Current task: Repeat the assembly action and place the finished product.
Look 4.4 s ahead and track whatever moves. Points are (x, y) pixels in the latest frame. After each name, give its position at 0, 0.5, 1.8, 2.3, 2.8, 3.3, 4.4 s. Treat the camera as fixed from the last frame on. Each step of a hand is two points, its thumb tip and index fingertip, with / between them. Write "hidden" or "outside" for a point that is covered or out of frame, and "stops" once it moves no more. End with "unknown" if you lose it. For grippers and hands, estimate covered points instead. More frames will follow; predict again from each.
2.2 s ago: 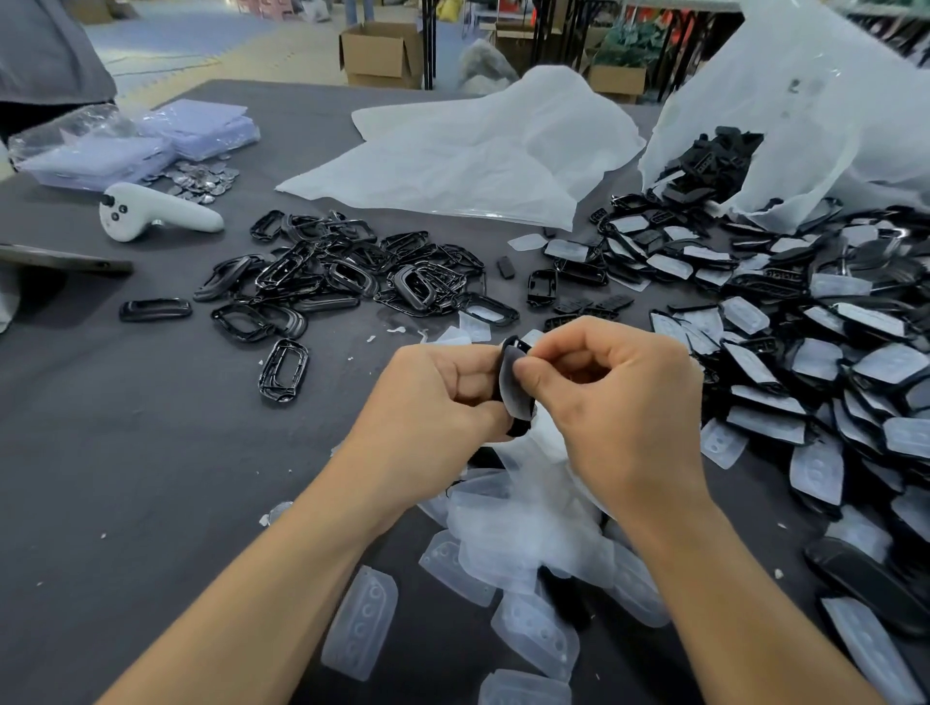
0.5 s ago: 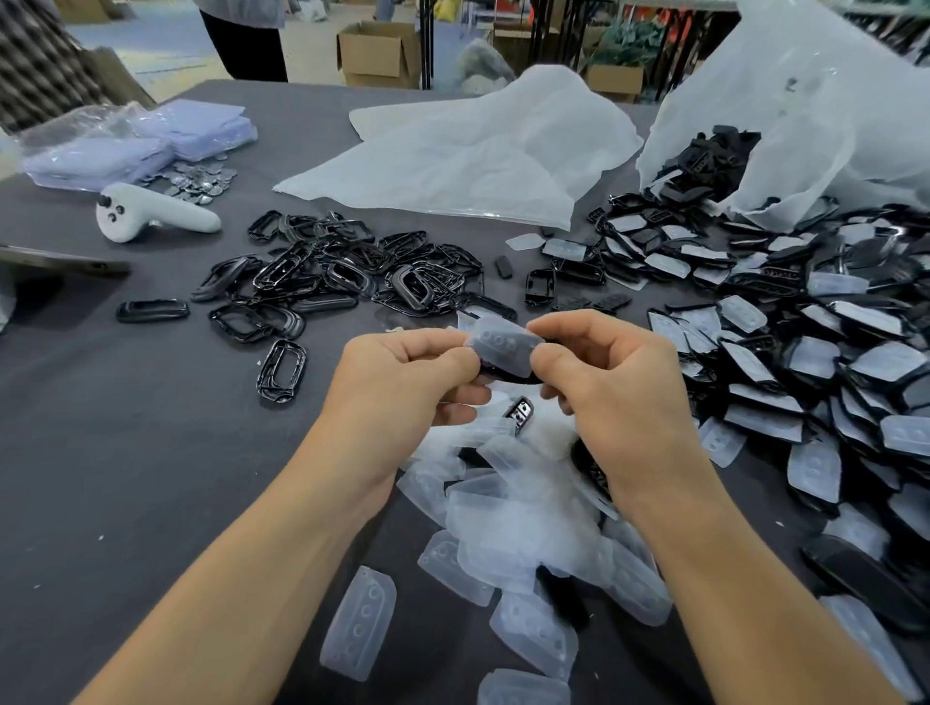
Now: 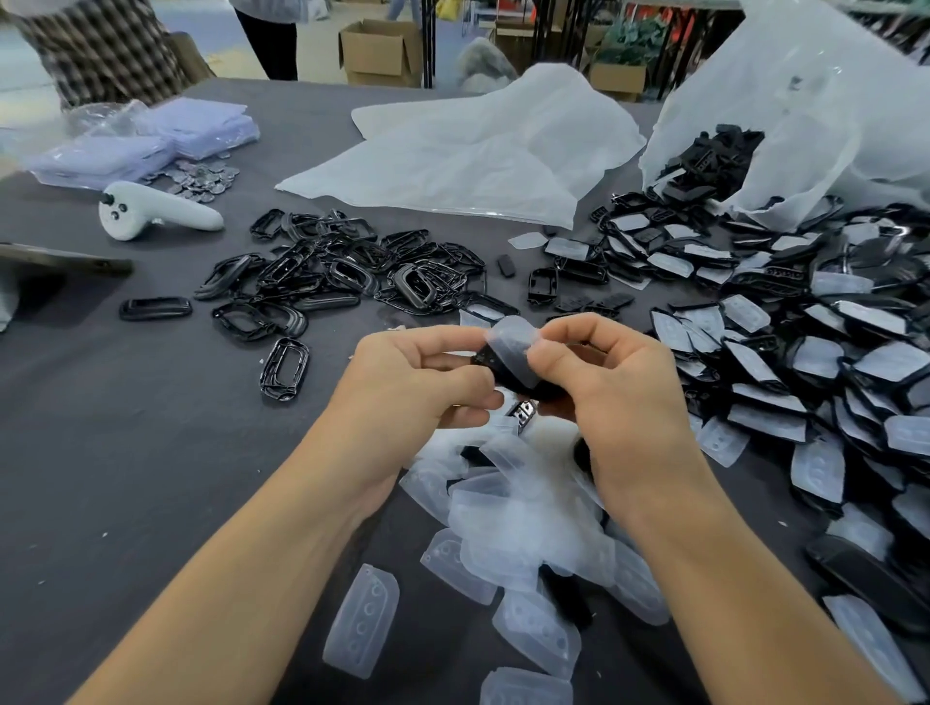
black key fob shell: (519, 372) (522, 393) (524, 377) (516, 380) (517, 371) (516, 370) (520, 364)
translucent silicone sleeve: (514, 349) (510, 369) (521, 375) (513, 377) (514, 369) (513, 370) (495, 362)
left hand: (487, 383)/(497, 344) (494, 402)/(516, 363) (495, 379)/(503, 366) (495, 379)/(490, 368) (487, 361)/(489, 353) (492, 357)/(493, 348) (463, 356)/(486, 307)
right hand: (527, 353)/(529, 347) (505, 361)/(520, 360) (533, 372)/(532, 366) (524, 371)/(527, 363) (521, 369)/(519, 352) (514, 353)/(510, 355) (489, 388)/(500, 335)

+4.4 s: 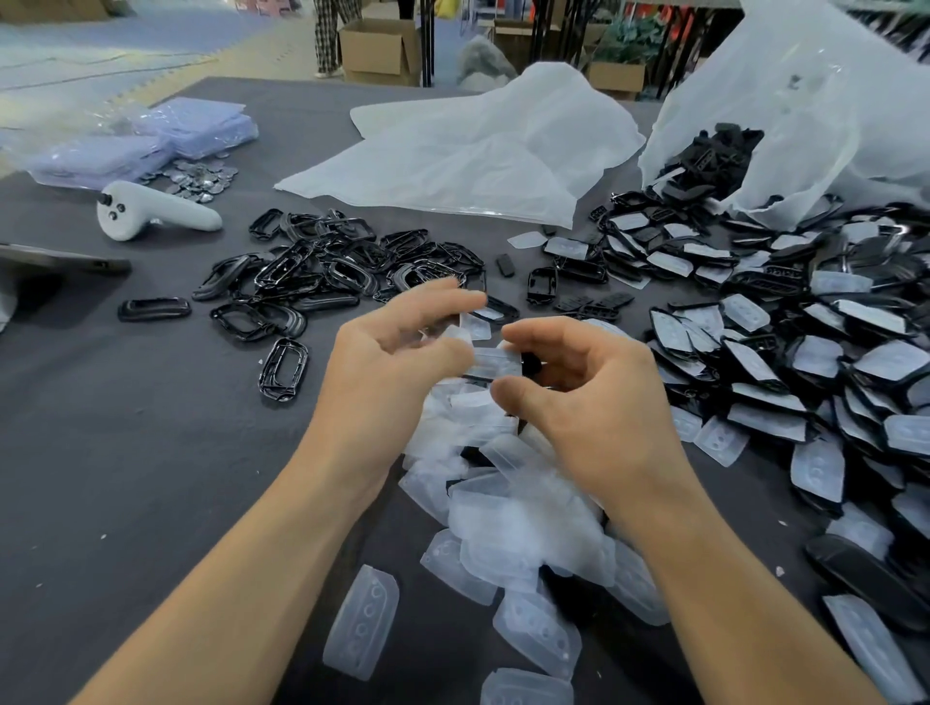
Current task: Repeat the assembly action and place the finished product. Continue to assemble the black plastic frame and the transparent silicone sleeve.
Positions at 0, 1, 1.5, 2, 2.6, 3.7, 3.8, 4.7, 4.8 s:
black key fob shell: (520, 363) (507, 355) (499, 355) (652, 327) hidden hidden hidden hidden hidden
black plastic frame: hidden hidden hidden hidden hidden (403, 361) (412, 364) (429, 381) (432, 377)
left hand: (463, 356)/(486, 307) (499, 379)/(498, 344) (482, 363)/(488, 348) (460, 363)/(472, 316) (410, 343)/(436, 312) (404, 331)/(392, 326) (423, 338)/(413, 327) (439, 349)/(442, 338) (435, 343)/(444, 341)
right hand: (489, 388)/(500, 334) (519, 353)/(511, 357) (511, 367)/(515, 362) (634, 321)/(630, 304) (541, 366)/(520, 326) (466, 443)/(472, 437) (481, 447)/(465, 430) (510, 351)/(505, 351) (512, 348)/(504, 352)

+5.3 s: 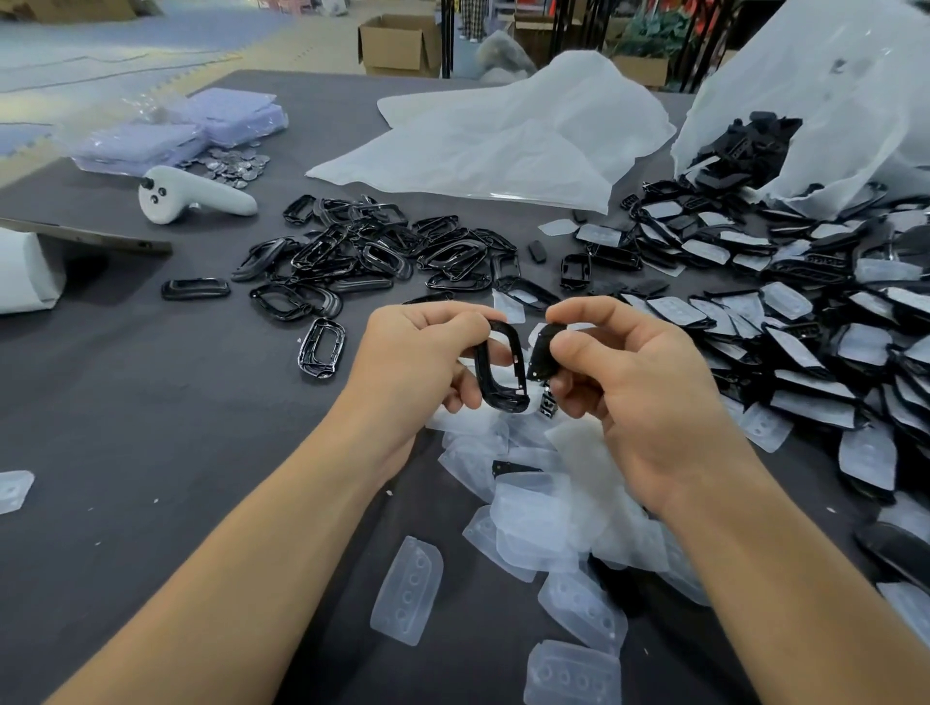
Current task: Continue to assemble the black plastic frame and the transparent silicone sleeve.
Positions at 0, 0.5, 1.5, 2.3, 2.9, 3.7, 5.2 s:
black plastic frame: (498, 363) (518, 369) (534, 342) (475, 318) (446, 326) (492, 353) (546, 356)
black button insert: (545, 352) (540, 331) (537, 342) (475, 318) (447, 326) (494, 353) hidden
translucent silicone sleeve: hidden hidden hidden hidden (518, 347) (538, 329) (545, 352)
left hand: (476, 331)/(507, 326) (495, 333)/(516, 332) (514, 356)/(531, 320) (463, 314)/(484, 313) (436, 327)/(450, 292) (482, 350)/(505, 316) (532, 359)/(553, 319)
right hand: (550, 347)/(545, 325) (547, 340)/(560, 315) (557, 317)/(570, 352) (540, 342)/(531, 344) (516, 346)/(505, 337) (532, 352)/(522, 306) (538, 339)/(555, 343)

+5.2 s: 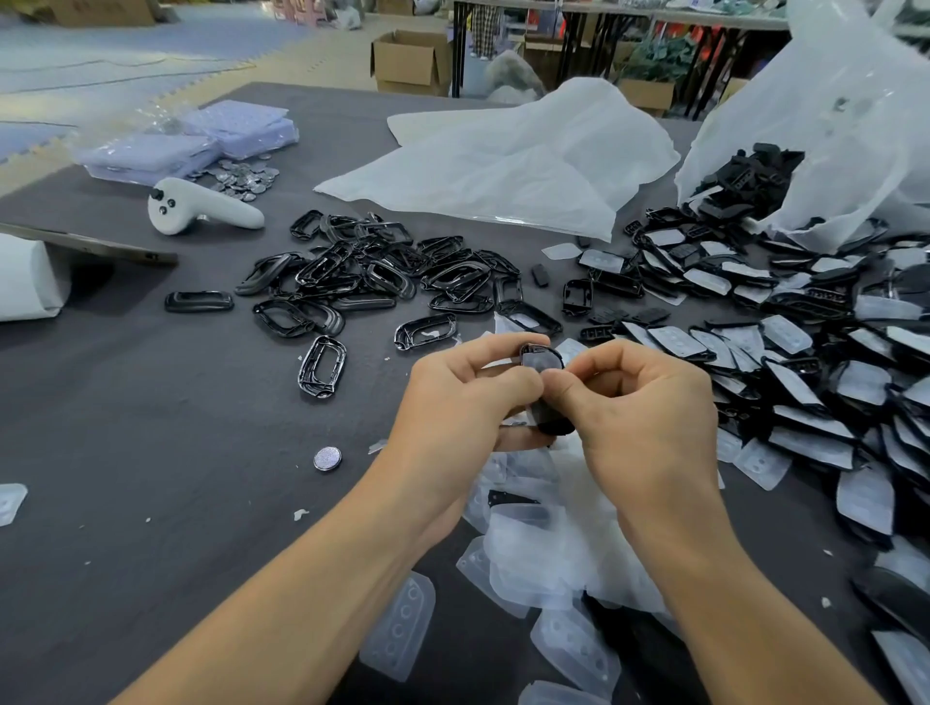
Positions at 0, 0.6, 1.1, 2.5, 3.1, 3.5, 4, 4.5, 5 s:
black plastic frame: (545, 388) (525, 374) (524, 375) (529, 384) (532, 386) (537, 388) (533, 394) (525, 377) (540, 375)
translucent silicone sleeve: (543, 384) (523, 368) (524, 375) (528, 384) (532, 386) (537, 388) (533, 395) (526, 379) (537, 375)
left hand: (530, 390)/(553, 351) (511, 382)/(531, 348) (505, 363)/(528, 358) (495, 377)/(505, 369) (500, 382)/(521, 374) (509, 385)/(530, 378) (514, 377)/(526, 384) (507, 362)/(517, 364) (499, 382)/(505, 369)
right hand: (537, 372)/(554, 375) (527, 384)/(537, 362) (532, 377)/(539, 376) (545, 375)/(541, 371) (552, 358)/(541, 381) (551, 363)/(539, 378) (543, 365)/(531, 389) (556, 361)/(531, 353) (545, 387)/(538, 352)

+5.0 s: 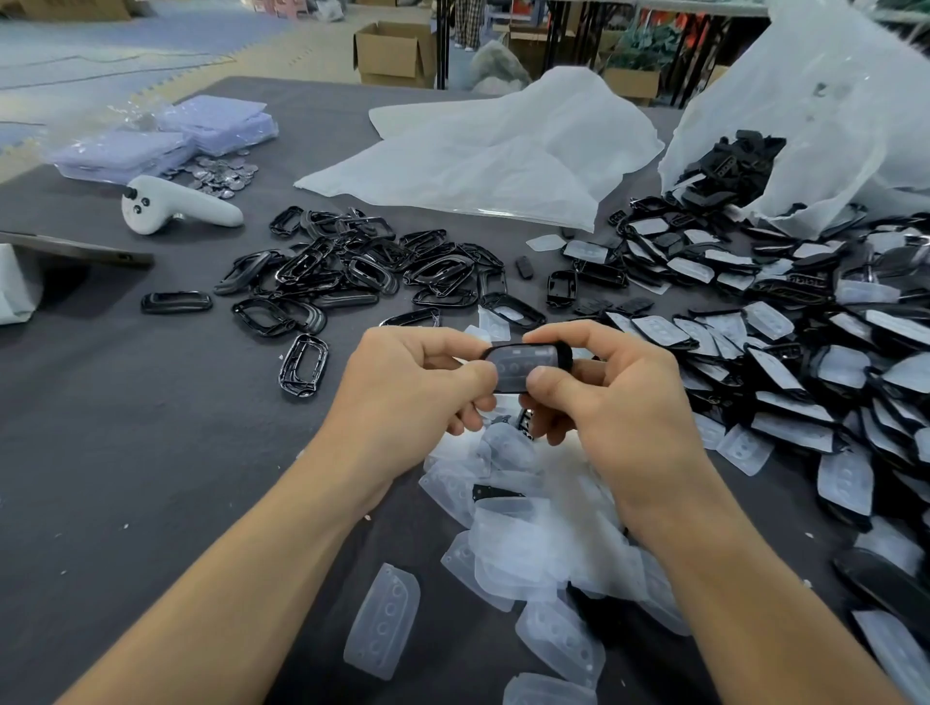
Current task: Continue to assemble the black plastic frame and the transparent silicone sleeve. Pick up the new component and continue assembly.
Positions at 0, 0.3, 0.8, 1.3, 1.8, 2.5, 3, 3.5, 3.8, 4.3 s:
black plastic frame: (411, 321) (411, 321) (411, 321) (411, 321) (411, 321) (412, 326) (455, 316) (449, 344) (485, 341) (502, 343)
black button insert: (528, 422) (528, 422) (528, 422) (528, 422) (528, 422) (528, 422) (528, 422) (530, 409) (549, 337) (538, 337)
left hand: (485, 376)/(491, 362) (483, 374)/(491, 360) (484, 381)/(496, 369) (475, 383)/(491, 375) (459, 344)/(476, 349) (392, 319)/(402, 324) (432, 313)/(451, 311) (431, 329)/(439, 300) (447, 344)/(448, 326) (454, 339)/(476, 324)
right hand: (532, 379)/(522, 345) (554, 374)/(517, 352) (533, 356)/(521, 371) (518, 417)/(514, 352) (527, 400)/(533, 344) (526, 396)/(501, 375) (545, 394)/(537, 388) (539, 391)/(533, 383) (574, 341)/(580, 345) (562, 351)/(560, 351)

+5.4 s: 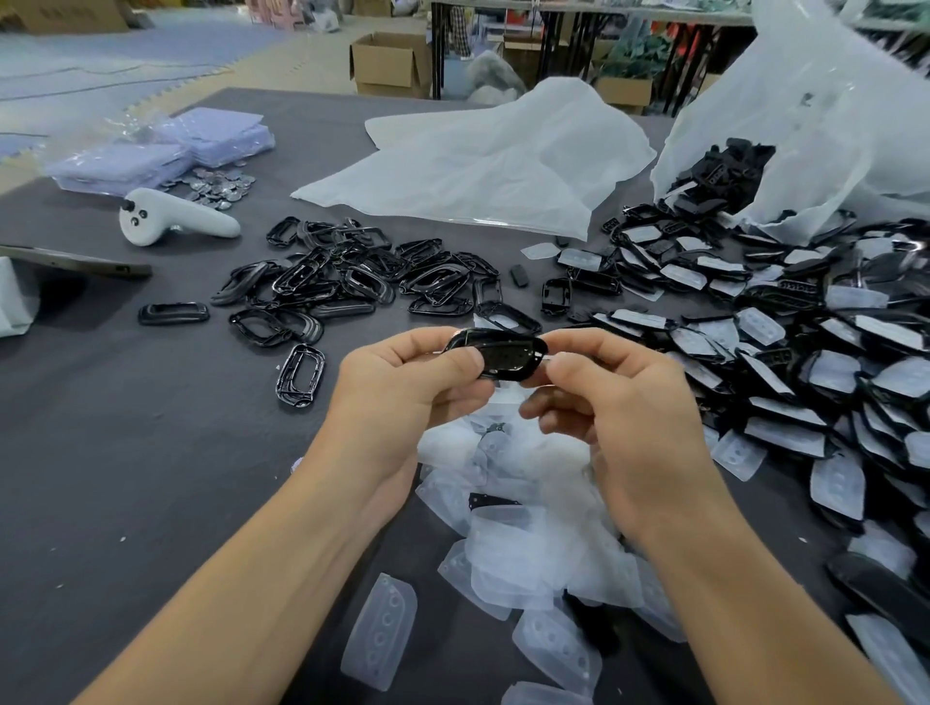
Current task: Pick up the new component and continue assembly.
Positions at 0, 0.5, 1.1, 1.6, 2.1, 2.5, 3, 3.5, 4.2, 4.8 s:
black plastic frame: (497, 353) (513, 375) (496, 423) (431, 379) (462, 393) (478, 401) (483, 401) (482, 401) (469, 378) (500, 397)
black button insert: (503, 356) (517, 376) (497, 422) (432, 379) (464, 393) (477, 402) (483, 401) (481, 402) (469, 378) hidden
translucent silicone sleeve: hidden hidden hidden hidden (530, 372) (496, 383) (516, 385) (513, 376) (479, 370) (503, 402)
left hand: (476, 361)/(474, 348) (491, 380)/(501, 353) (498, 416)/(522, 391) (423, 375)/(446, 350) (458, 384)/(484, 353) (482, 402)/(516, 362) (477, 395)/(510, 343) (476, 389)/(504, 353) (474, 372)/(504, 326) (507, 387)/(528, 355)
right hand: (546, 370)/(537, 348) (537, 368)/(525, 369) (509, 402)/(499, 363) (491, 430)/(505, 432) (545, 357)/(544, 357) (502, 367)/(493, 390) (500, 394)/(526, 385) (532, 369)/(513, 382) (533, 391)/(510, 365) (518, 387)/(518, 401)

